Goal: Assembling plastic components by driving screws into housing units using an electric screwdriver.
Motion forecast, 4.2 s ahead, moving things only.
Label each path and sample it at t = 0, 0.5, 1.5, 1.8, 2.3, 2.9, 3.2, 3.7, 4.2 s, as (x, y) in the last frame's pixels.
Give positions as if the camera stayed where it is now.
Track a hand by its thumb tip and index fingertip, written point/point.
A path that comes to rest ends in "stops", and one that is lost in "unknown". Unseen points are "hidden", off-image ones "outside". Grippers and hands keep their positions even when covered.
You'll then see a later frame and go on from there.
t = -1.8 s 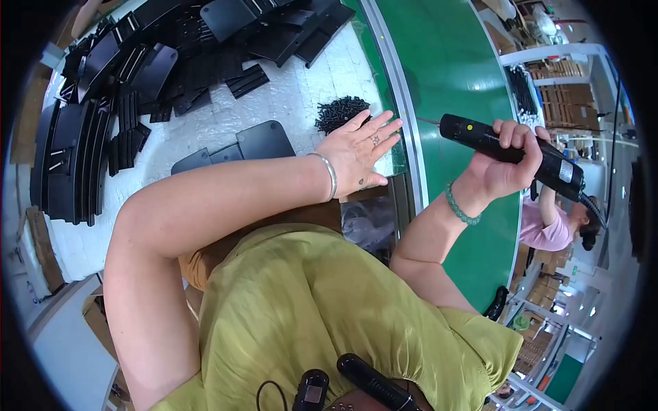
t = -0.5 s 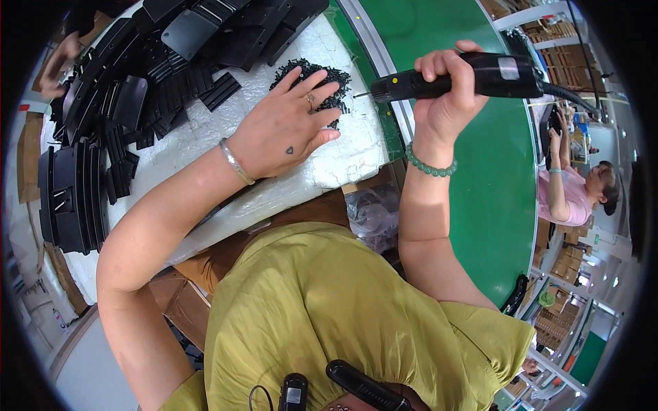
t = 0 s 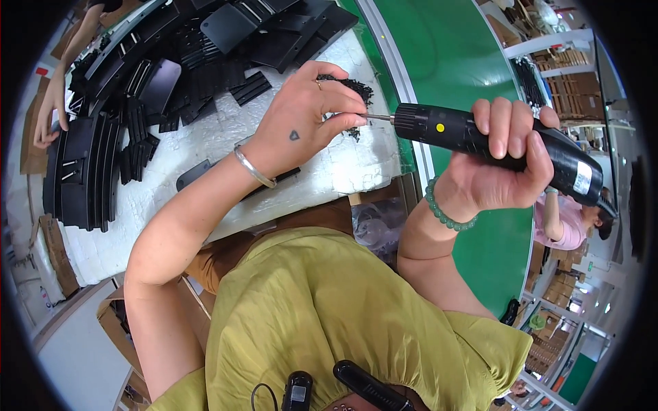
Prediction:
black electric screwdriver: (496, 142) (435, 193) (201, 247) (194, 239) (300, 133) (282, 158) (301, 135) (368, 128) (431, 150)
black plastic housing: (234, 173) (234, 173) (262, 167) (265, 165) (279, 141) (256, 174) (66, 269) (74, 254) (74, 254)
black plastic housing: (298, 36) (298, 36) (298, 36) (298, 36) (298, 36) (298, 36) (298, 36) (298, 36) (310, 27)
left hand: (359, 126)/(361, 109) (315, 151)/(305, 141) (243, 179)/(232, 154) (245, 177)/(234, 152) (244, 204)/(227, 157) (220, 269)/(197, 202) (75, 291)/(69, 286) (62, 101)/(67, 92) (318, 48)/(295, 20)
right hand: (537, 141)/(556, 110) (485, 238)/(528, 192) (198, 261)/(197, 210) (193, 253)/(191, 207) (251, 200)/(290, 101) (246, 218)/(247, 131) (270, 146)/(270, 105) (337, 131)/(338, 89) (406, 145)/(408, 115)

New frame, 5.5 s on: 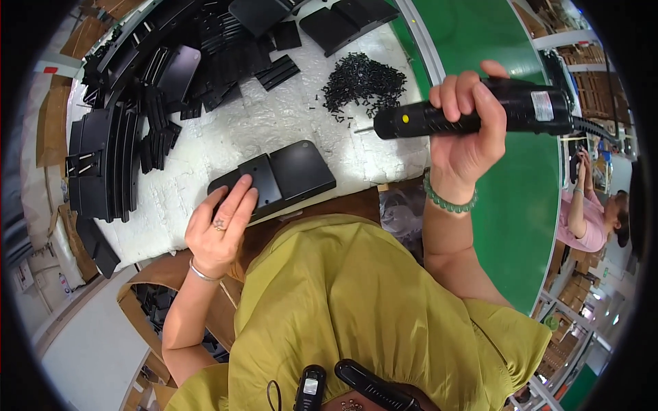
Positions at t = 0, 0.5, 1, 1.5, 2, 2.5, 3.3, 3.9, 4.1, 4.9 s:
black electric screwdriver: (473, 111) (453, 80) (492, 130) (447, 210) (368, 197) (278, 138) (231, 155) (427, 89) (449, 116) (421, 240)
black plastic housing: (269, 183) (277, 180) (273, 159) (273, 159) (273, 159) (274, 163) (279, 163) (269, 159) stops
left hand: (237, 205)/(249, 191) (276, 222)/(264, 178) (304, 185)/(291, 128) (325, 165)/(322, 155) (301, 175)/(290, 130) (282, 161)/(267, 138) (283, 156)/(271, 135) (275, 154)/(259, 122) (306, 155)/(304, 126) (323, 169)/(322, 160)
right hand: (483, 85)/(482, 56) (439, 53)/(448, 31) (547, 127)/(552, 66) (476, 287)/(551, 226) (394, 235)/(462, 162) (270, 132)/(231, 54) (202, 169)/(206, 114) (399, 77)/(413, 44) (456, 101)/(466, 53) (443, 289)/(509, 256)

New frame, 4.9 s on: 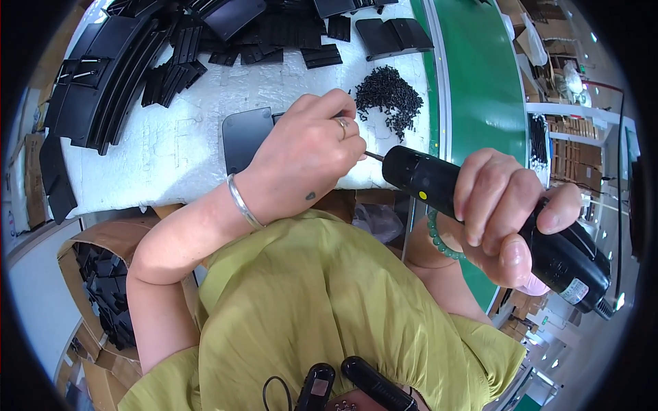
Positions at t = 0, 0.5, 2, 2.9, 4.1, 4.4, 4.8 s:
black electric screwdriver: (496, 214) (464, 221) (383, 184) (461, 150) (371, 76) (405, 140) (459, 154)
black plastic housing: (278, 139) (278, 139) (286, 139) (349, 168) (99, 280) hidden hidden
left hand: (350, 156)/(355, 148) (310, 130)/(334, 79) (314, 128)/(298, 108) (196, 191)/(241, 149) (72, 299)/(71, 304) (273, 190)/(254, 139) (374, 191)/(360, 176)
right hand: (508, 250)/(553, 220) (476, 264)/(514, 242) (342, 202)/(381, 155) (405, 197)/(421, 107) (412, 42)/outside (456, 144)/(468, 65) (478, 193)/(507, 155)

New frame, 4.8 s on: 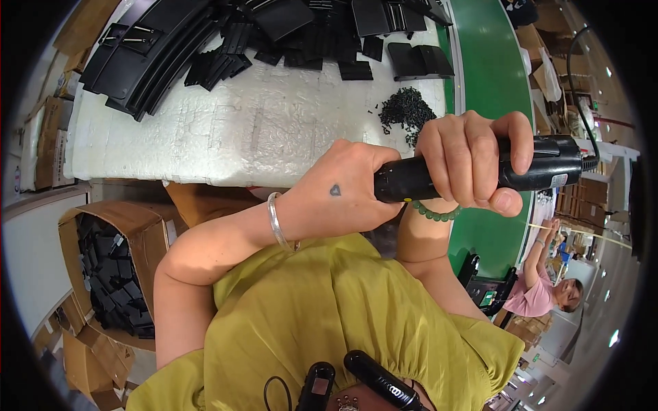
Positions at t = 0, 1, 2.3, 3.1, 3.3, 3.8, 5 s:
black electric screwdriver: (478, 171) (508, 201) (476, 119) (456, 168) (451, 151) (419, 117) (477, 88)
black plastic housing: (419, 61) (420, 61) (313, 138) (313, 138) (313, 138) (308, 140) (316, 127)
left hand: (396, 201)/(385, 185) (420, 85)/(422, 61) (325, 137)/(332, 101) (343, 144)/(331, 132) (334, 148)/(323, 139) (311, 147)/(308, 108) (317, 134)/(316, 107)
right hand: (495, 203)/(520, 171) (510, 227)/(535, 205) (485, 112)/(497, 82) (452, 220)/(503, 188) (472, 182)/(509, 138) (398, 129)/(426, 79) (470, 68)/(482, 53)

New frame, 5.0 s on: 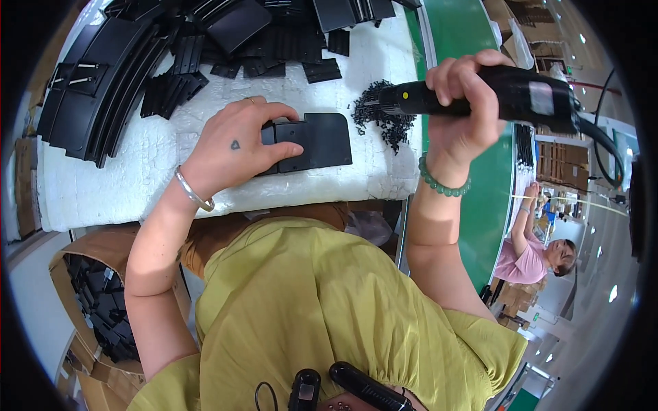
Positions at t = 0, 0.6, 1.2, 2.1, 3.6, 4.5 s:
black electric screwdriver: (475, 96) (486, 117) (502, 168) (429, 189) (436, 173) (391, 137)
black plastic housing: (290, 144) (295, 146) (295, 146) (293, 143) (283, 138) (269, 168)
left hand: (291, 151)/(287, 120) (347, 117)/(353, 100) (352, 137)/(343, 118) (293, 142)/(284, 107) (293, 136)/(285, 107) (252, 214)/(220, 138)
right hand: (468, 72)/(482, 54) (499, 106)/(512, 74) (540, 203)/(569, 168) (410, 194)/(442, 134) (463, 204)/(479, 127) (331, 177)/(337, 107)

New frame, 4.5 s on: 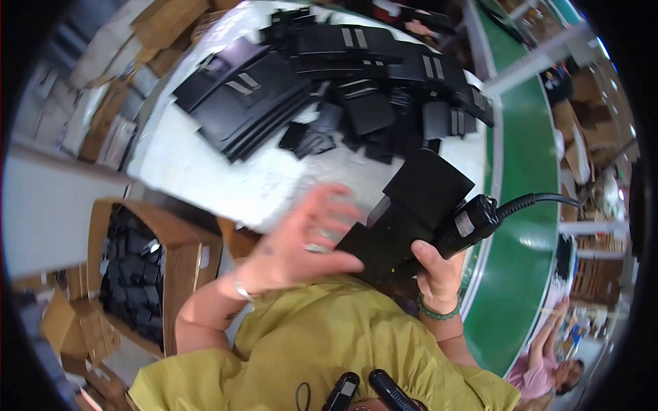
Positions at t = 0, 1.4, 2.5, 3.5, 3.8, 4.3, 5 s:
black electric screwdriver: (460, 231) (508, 270) (527, 266) (524, 271) (527, 272) (515, 266) (505, 265)
black plastic housing: (404, 224) (203, 146) stops
black plastic housing: (449, 120) (449, 120) (449, 120) (449, 120) (449, 120) (449, 120) (369, 230)
small black plastic cover plate: (378, 153) (378, 153) (378, 153) (378, 153) (394, 161) (352, 203) (360, 229)
left hand: (349, 254)/(348, 192) (388, 112)/(418, 63) (444, 225)/(448, 216) (440, 226)/(480, 204) (413, 177)/(426, 158) (384, 205)/(403, 183) (378, 221)/(387, 195)
right hand: (416, 247)/(431, 202) (514, 266)/(523, 238) (541, 270)/(563, 246) (532, 277)/(559, 250) (535, 277)/(560, 250) (528, 274)/(550, 243) (523, 269)/(547, 236)

